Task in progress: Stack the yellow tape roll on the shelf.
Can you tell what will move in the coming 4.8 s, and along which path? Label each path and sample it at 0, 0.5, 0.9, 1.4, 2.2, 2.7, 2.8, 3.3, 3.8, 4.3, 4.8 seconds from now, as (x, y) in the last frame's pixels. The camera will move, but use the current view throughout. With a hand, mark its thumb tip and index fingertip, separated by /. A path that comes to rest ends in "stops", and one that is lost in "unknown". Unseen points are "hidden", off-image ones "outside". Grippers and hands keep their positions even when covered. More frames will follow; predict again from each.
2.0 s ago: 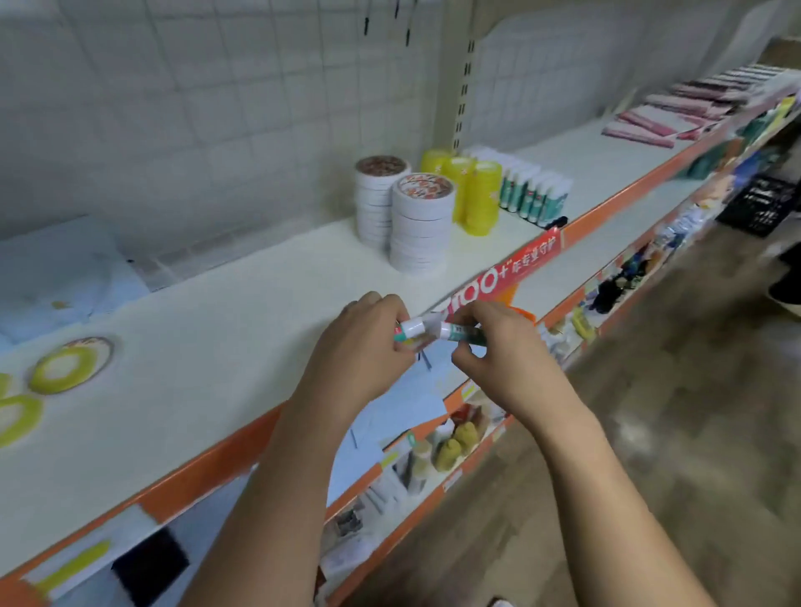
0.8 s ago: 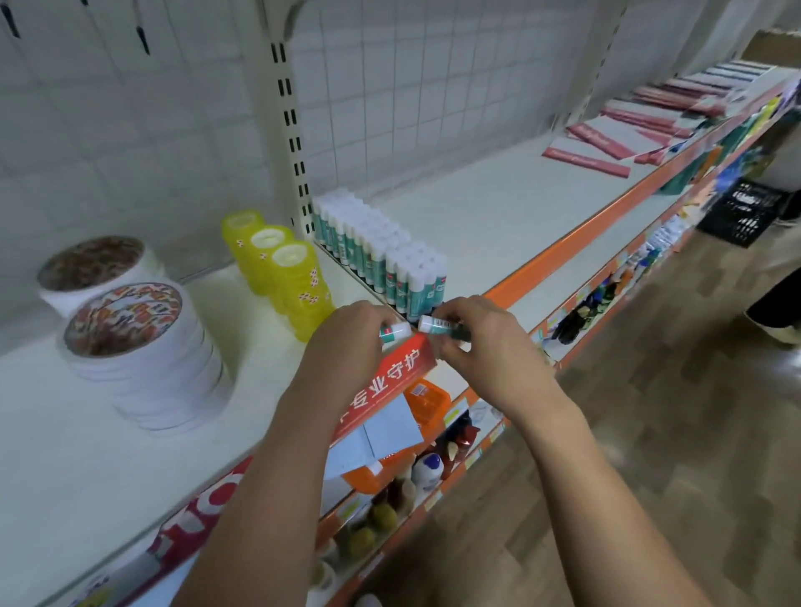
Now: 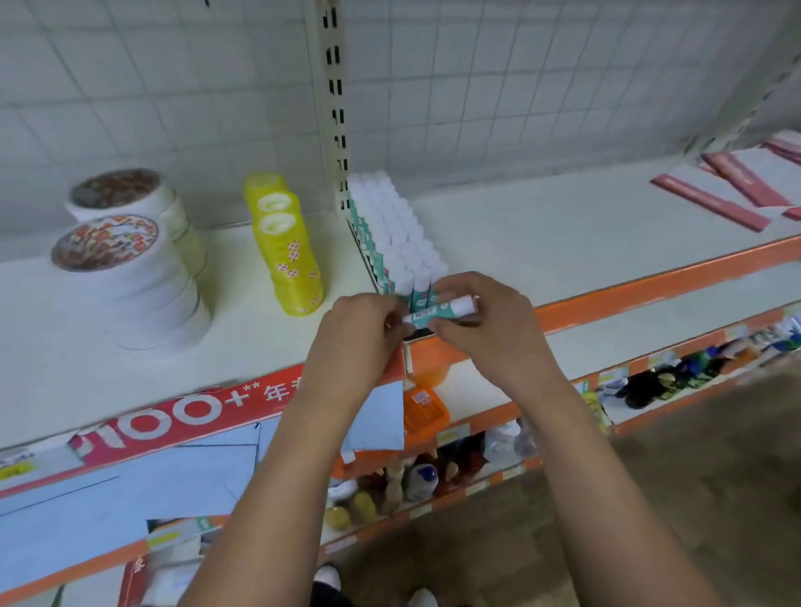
white and green glue stick: (442, 310) (453, 293) (438, 296) (442, 291) (443, 291) (443, 291) (443, 291) (441, 297) stops
white and green glue stick: (351, 332) (334, 344) (334, 344) (349, 335) (374, 321) (397, 312) (407, 309) (425, 299) (424, 300) (421, 308) (421, 308)
left hand: (410, 323)/(404, 317) (416, 326)/(420, 329) (417, 325)/(422, 325) (365, 329)/(373, 322) (350, 312)/(371, 308) (392, 320)/(402, 300) (402, 317)/(408, 292) (426, 312)/(418, 299) (428, 311)/(414, 317) (251, 375)/(255, 359) outside
right hand: (434, 321)/(434, 289) (456, 305)/(454, 273) (439, 310)/(448, 293) (437, 316)/(436, 304) (392, 325)/(392, 308) (431, 316)/(435, 306) (447, 316)/(455, 308) (444, 306)/(445, 296) (442, 319)/(446, 306) (308, 365)/(292, 364) outside

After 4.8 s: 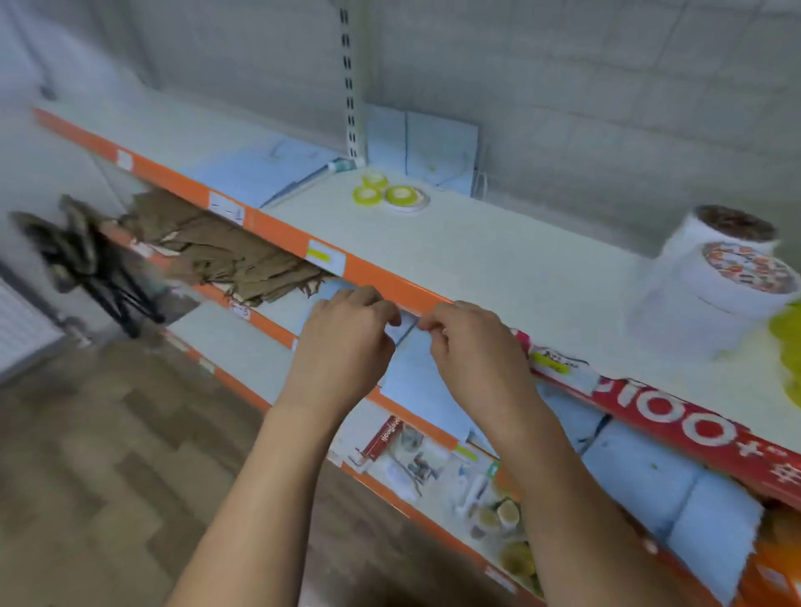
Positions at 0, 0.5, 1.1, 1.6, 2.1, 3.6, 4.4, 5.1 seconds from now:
yellow tape roll: (367, 195) (367, 195) (367, 195) (360, 191) (345, 184) (773, 429) outside outside
yellow tape roll: (402, 195) (402, 195) (402, 195) (397, 190) (392, 188) outside outside outside
left hand: (370, 327)/(392, 314) (321, 247)/(332, 247) (371, 205)/(375, 184) (362, 202)/(369, 189) (352, 195)/(359, 185) (778, 448)/outside outside outside/(794, 417)
right hand: (444, 332)/(419, 317) (357, 254)/(348, 253) (387, 207)/(387, 201) (393, 188)/(401, 183) (391, 187)/(393, 196) outside outside outside

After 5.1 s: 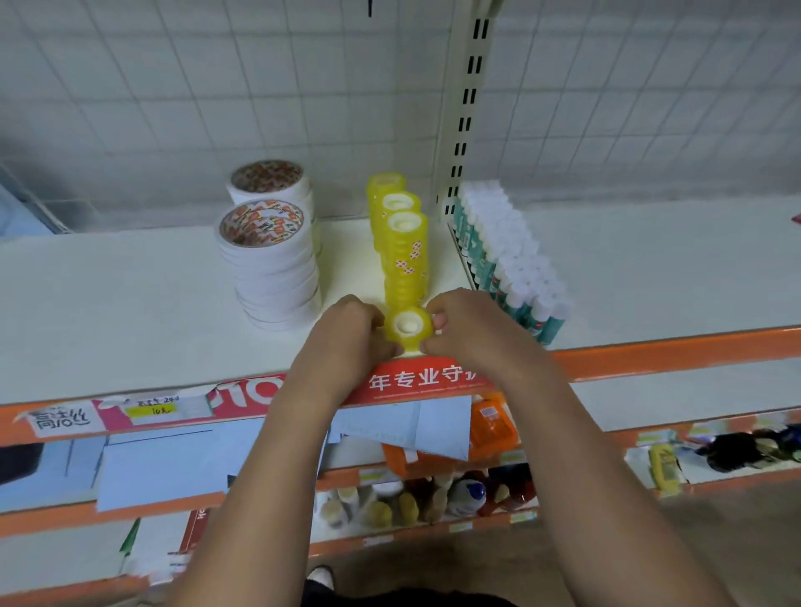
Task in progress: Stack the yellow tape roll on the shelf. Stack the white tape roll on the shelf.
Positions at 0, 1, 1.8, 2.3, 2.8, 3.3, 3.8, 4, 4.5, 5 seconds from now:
yellow tape roll: outside outside outside outside outside outside (33, 233) (105, 228) (175, 245) (216, 314)
white tape roll: outside outside outside outside outside outside (120, 233) (194, 212) (257, 211) (254, 217)
left hand: (396, 346)/(383, 325) (357, 328)/(355, 310) outside outside outside outside (39, 252)/(48, 230) (112, 247)/(120, 226) (182, 264)/(186, 230) (225, 336)/(226, 288)
right hand: (424, 344)/(434, 320) (398, 313)/(396, 297) outside outside outside outside (33, 261)/(75, 192) (118, 243)/(159, 172) (204, 239)/(233, 180) (226, 285)/(234, 275)

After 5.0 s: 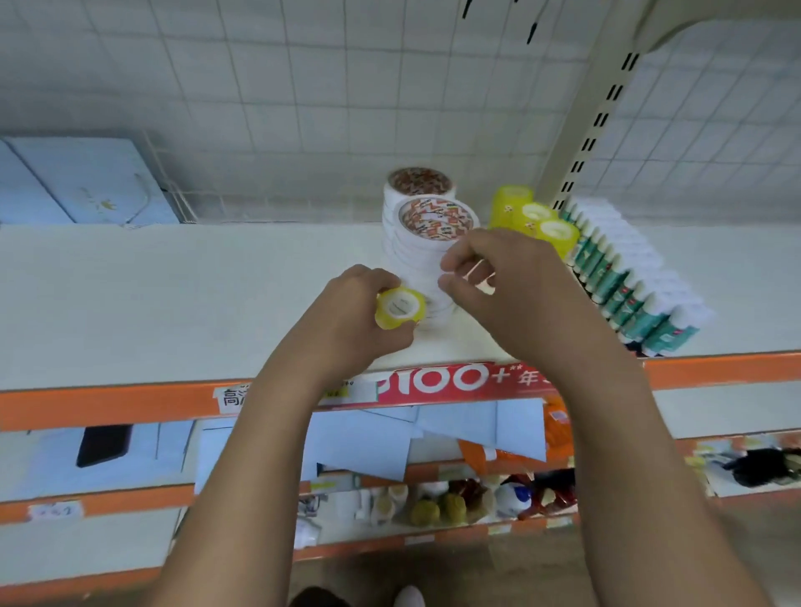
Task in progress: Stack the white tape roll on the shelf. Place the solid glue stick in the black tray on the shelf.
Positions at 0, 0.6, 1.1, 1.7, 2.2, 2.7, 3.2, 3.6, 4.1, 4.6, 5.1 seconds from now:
white and green glue stick: outside outside outside outside outside outside outside outside outside (65, 285) (407, 356)
yellow tape roll: (400, 307) (505, 333) (560, 314) (549, 319) stops
left hand: (414, 326)/(406, 283) (497, 353)/(504, 305) (531, 326)/(535, 285) (540, 335)/(521, 325) (529, 337)/(509, 310) (270, 365)/(275, 358) outside outside outside (9, 310)/(25, 304) (366, 359)/(370, 348)
right hand: (444, 280)/(447, 271) (519, 324)/(520, 317) (558, 332)/(564, 315) (548, 339)/(549, 308) (557, 333)/(559, 290) (313, 339)/(291, 338) outside outside outside (39, 294)/(50, 281) (392, 363)/(398, 350)

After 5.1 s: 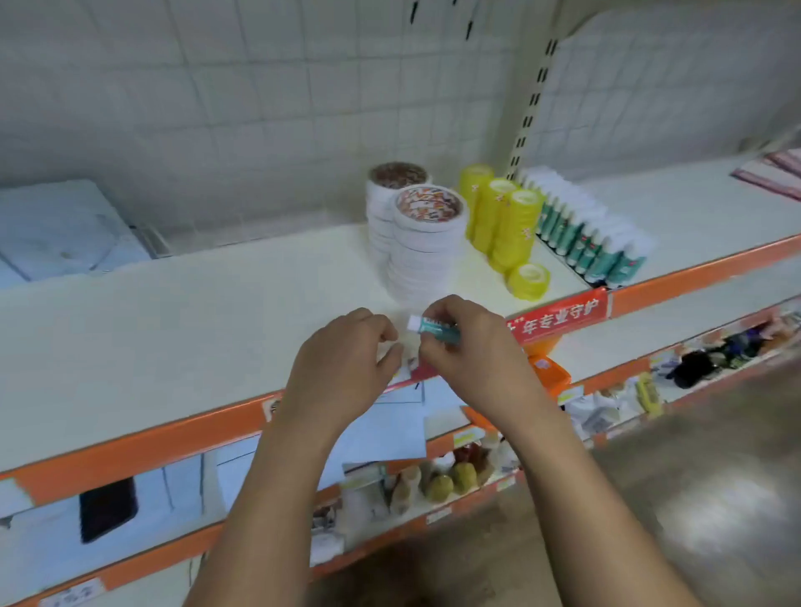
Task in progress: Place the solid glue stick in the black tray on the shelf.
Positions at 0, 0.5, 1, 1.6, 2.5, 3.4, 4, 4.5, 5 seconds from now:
white and green glue stick: (434, 328) (605, 333) (606, 281) (616, 256) (611, 262) stops
left hand: (401, 338)/(398, 330) (578, 332)/(584, 313) (578, 292)/(576, 280) (606, 273)/(606, 264) (611, 274)/(600, 271) (610, 276)/(588, 273) (527, 285)/(511, 275) (506, 292)/(502, 296) (483, 294)/(481, 302)
right hand: (426, 336)/(426, 324) (595, 334)/(592, 328) (613, 292)/(613, 265) (641, 280)/(649, 277) (617, 274)/(619, 268) (622, 276)/(623, 265) (563, 267)/(558, 258) (550, 285)/(547, 278) (506, 266)/(499, 247)

